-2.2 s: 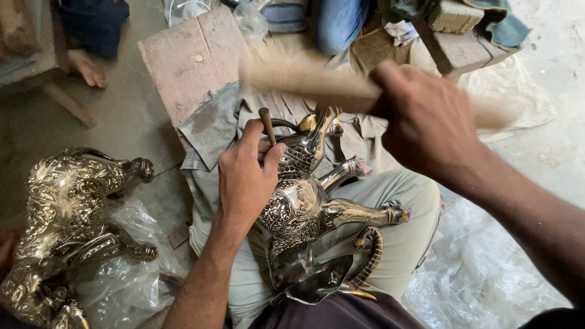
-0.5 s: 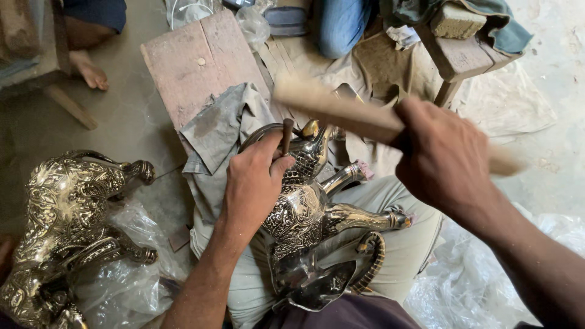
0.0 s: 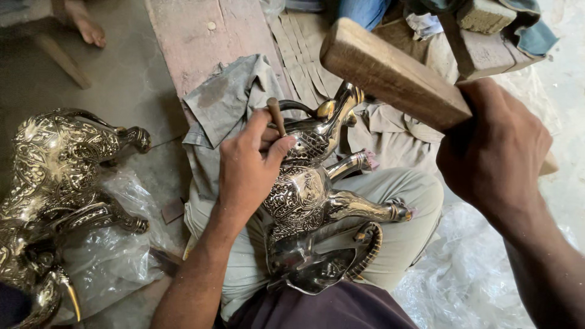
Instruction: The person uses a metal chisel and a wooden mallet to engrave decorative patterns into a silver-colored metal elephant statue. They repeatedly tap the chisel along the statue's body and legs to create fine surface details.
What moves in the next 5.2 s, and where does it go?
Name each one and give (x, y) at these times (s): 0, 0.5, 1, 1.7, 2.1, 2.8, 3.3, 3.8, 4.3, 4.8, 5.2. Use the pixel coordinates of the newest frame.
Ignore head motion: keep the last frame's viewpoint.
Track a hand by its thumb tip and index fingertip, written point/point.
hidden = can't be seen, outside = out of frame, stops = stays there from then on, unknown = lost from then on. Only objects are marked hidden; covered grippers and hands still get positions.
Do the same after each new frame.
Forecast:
wooden mallet stick: (434, 101) (414, 96) (418, 95) (417, 86) (421, 99) (406, 114) (413, 145) (450, 190) (444, 183) stops
small metal chisel: (279, 122) (281, 126) (283, 127) (284, 120) (287, 125) (290, 127) (300, 131) (233, 132) (227, 134) (229, 135) (223, 138)
partly engraved metal elephant statue with dark head: (300, 194) (300, 194) (300, 194) (300, 194) (300, 194) (300, 194) (300, 194) (289, 206) (281, 230) stops
left hand: (291, 135)/(275, 120) (296, 137)/(280, 126) (295, 138)/(280, 124) (295, 136)/(281, 115) (297, 136)/(284, 113) (299, 144)/(288, 121) (301, 144)/(296, 118) (258, 134)/(237, 124) (249, 133)/(222, 125) (248, 134)/(223, 127) (243, 136)/(218, 133)
right hand: (470, 119)/(461, 94) (423, 96)/(427, 87) (426, 91)/(429, 79) (432, 92)/(428, 71) (433, 105)/(426, 76) (434, 121)/(431, 110) (432, 153)/(430, 133) (426, 192)/(431, 194) (419, 196)/(426, 200) stops

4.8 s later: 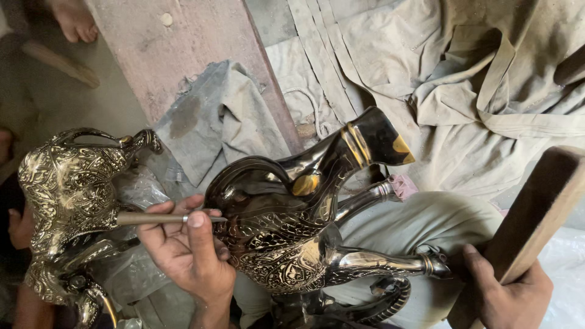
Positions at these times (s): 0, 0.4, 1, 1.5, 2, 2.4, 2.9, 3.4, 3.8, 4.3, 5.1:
wooden mallet stick: (521, 233) (518, 238) (507, 258) (510, 279) (484, 328) outside (507, 298) outside outside outside (497, 309)
small metal chisel: (171, 218) (164, 223) (165, 229) (173, 260) (243, 282) (243, 284) (241, 291) (246, 285) (247, 287) (248, 301) (246, 288)
partly engraved metal elephant statue with dark head: (288, 251) (285, 253) (296, 235) (305, 225) (302, 249) stops
left hand: (196, 213)/(167, 202) (190, 216)/(163, 209) (188, 228)/(167, 212) (194, 269)/(173, 247) (259, 298)/(236, 268) (260, 302)/(243, 269) (258, 308)/(239, 281) (263, 297)/(241, 279) (256, 294)/(241, 284) (255, 306)/(244, 292) (267, 290)/(243, 276)
right hand: (471, 251)/(482, 253) (469, 250)/(481, 253) (465, 260)/(481, 258) (464, 276)/(487, 272) outside outside outside/(509, 308) outside outside outside (517, 324)/(510, 296)

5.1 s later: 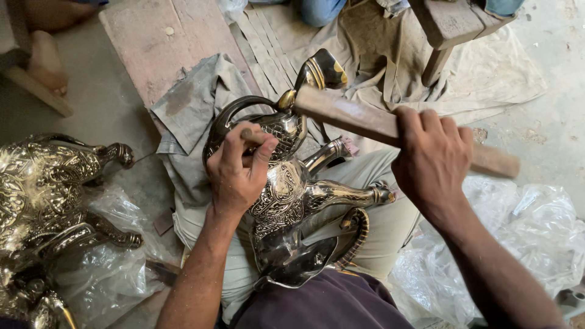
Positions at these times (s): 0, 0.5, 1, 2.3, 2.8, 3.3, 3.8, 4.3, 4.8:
wooden mallet stick: (402, 131) (368, 93) (384, 97) (361, 84) (391, 87) (331, 62) (368, 87) (338, 80) (361, 57)
small metal chisel: (259, 138) (261, 136) (262, 137) (256, 135) (228, 136) (242, 140) (248, 141) stops
left hand: (273, 139)/(257, 124) (274, 138)/(261, 126) (275, 138)/(264, 126) (265, 137)/(255, 121) (247, 133)/(235, 131) (258, 139)/(244, 133) (260, 139)/(246, 134) (258, 141)/(246, 130) (256, 140)/(244, 126)
right hand: (414, 137)/(403, 115) (391, 99)/(393, 82) (390, 91)/(396, 84) (397, 91)/(391, 83) (409, 85)/(411, 74) (380, 89)/(380, 71) (384, 85)/(368, 62) (366, 72)/(368, 74) (372, 76)/(364, 66)

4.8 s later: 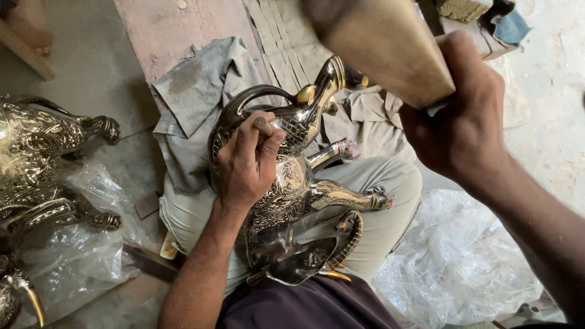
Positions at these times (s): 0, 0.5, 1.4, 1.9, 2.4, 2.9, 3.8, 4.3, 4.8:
wooden mallet stick: (411, 62) (411, 90) (401, 93) (432, 93) (353, 110) (386, 120) (370, 135) (444, 173) (410, 155)
small metal chisel: (268, 129) (267, 126) (248, 127) (245, 135) hidden hidden hidden (239, 104) (340, 106)
left hand: (278, 131)/(267, 114) (278, 131)/(268, 115) (265, 128)/(249, 125) (266, 130)/(247, 129) (269, 140)/(250, 133) (271, 143)/(258, 137) (271, 145)/(258, 150) (263, 118)/(244, 92) (337, 134)/(349, 103)
right hand: (417, 83)/(414, 72) (416, 82)/(418, 71) (404, 75)/(416, 81) (401, 81)/(419, 80) (386, 88)/(392, 80) (384, 110)/(396, 101) (393, 116)/(397, 110) (415, 205)/(428, 210) (393, 202)/(410, 190)

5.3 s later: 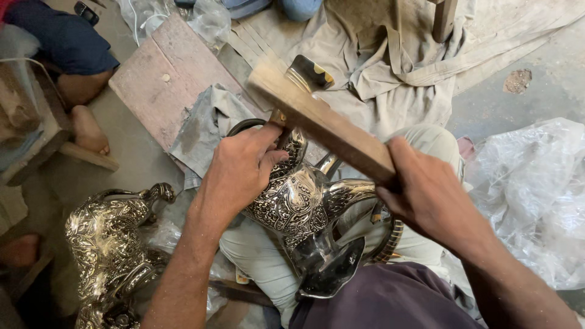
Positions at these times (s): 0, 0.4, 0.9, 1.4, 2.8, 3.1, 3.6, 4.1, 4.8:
wooden mallet stick: (347, 142) (352, 141) (371, 128) (352, 152) (361, 132) (363, 129) (350, 148) (353, 159) (401, 134)
small metal chisel: (275, 125) (288, 134) (290, 132) (290, 140) (286, 131) (289, 130) (291, 133) (283, 145) (259, 155)
left hand: (281, 150)/(281, 124) (281, 149)/(284, 122) (283, 150)/(285, 125) (282, 152)/(287, 129) (277, 148)/(279, 123) (277, 147)/(281, 124) (280, 151)/(282, 128) (277, 156)/(277, 138) (272, 160)/(257, 150)
right hand: (373, 180)/(387, 150) (377, 185)/(391, 157) (385, 197)/(400, 175) (384, 198)/(399, 173) (381, 190)/(391, 170) (376, 186)/(387, 160) (381, 201)/(392, 174) (372, 216)/(381, 192) (401, 186)/(413, 151)

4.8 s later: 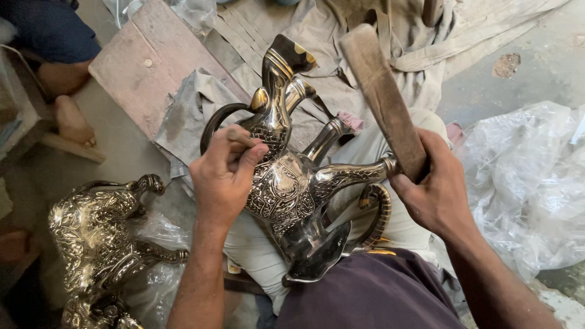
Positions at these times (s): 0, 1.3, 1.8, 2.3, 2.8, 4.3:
wooden mallet stick: (393, 119) (357, 111) (383, 119) (466, 130) (454, 53) (262, 96)
small metal chisel: (247, 141) (254, 140) (250, 140) (189, 246) (189, 164) (234, 139)
partly engraved metal elephant statue with dark head: (283, 186) (287, 188) (287, 188) (305, 175) (291, 180) (291, 180)
left hand: (260, 146)/(245, 135) (268, 142)/(253, 126) (256, 144)/(244, 131) (195, 241)/(187, 241) (211, 171)/(192, 162) (245, 149)/(232, 133)
right hand: (392, 172)/(405, 136) (402, 120)/(395, 95) (415, 126)/(403, 105) (436, 146)/(445, 148) (420, 131)/(458, 86) (318, 95)/(304, 73)

